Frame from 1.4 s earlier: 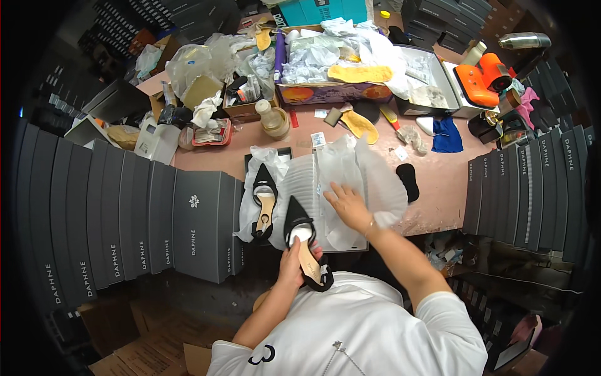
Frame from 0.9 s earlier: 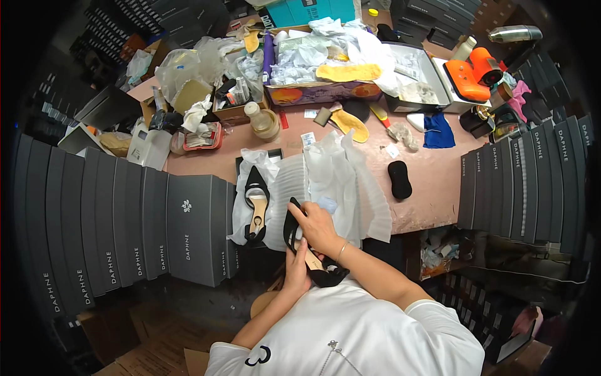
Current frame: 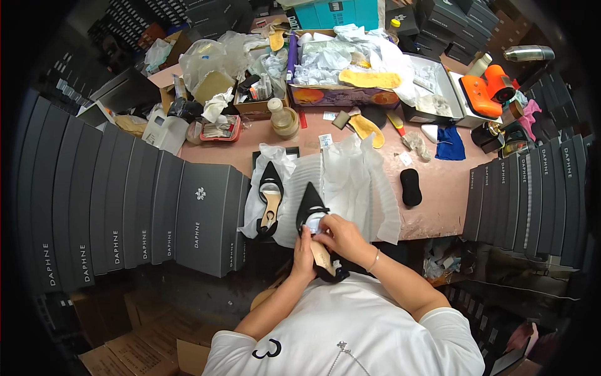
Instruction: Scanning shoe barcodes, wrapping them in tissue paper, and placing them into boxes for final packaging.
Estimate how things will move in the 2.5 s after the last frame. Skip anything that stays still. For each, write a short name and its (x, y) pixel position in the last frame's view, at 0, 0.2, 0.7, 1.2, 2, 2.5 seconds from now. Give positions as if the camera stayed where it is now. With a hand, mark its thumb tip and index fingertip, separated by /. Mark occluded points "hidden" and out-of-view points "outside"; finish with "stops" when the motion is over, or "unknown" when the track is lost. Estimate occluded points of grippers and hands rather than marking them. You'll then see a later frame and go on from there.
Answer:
black pointed high-heel shoe: (317, 232) (320, 233) (308, 223) (339, 199) (342, 192) (341, 219)
black pointed high-heel shoe: (270, 197) (270, 197) (270, 197) (271, 192) (285, 186) (304, 222)
pale paper stuffing wad: (315, 223) (319, 222) (328, 205) (337, 188) hidden hidden
left hand: (303, 227)/(316, 227) (306, 228)/(325, 233) (302, 223)/(315, 215) (281, 209)/(282, 202) (275, 197)/(280, 188) (304, 235)/(315, 227)
right hand: (316, 236)/(325, 225) (320, 229)/(327, 206) (335, 239)/(337, 195) (340, 247)/(346, 218) (341, 206)/(330, 191) (337, 233)/(334, 232)

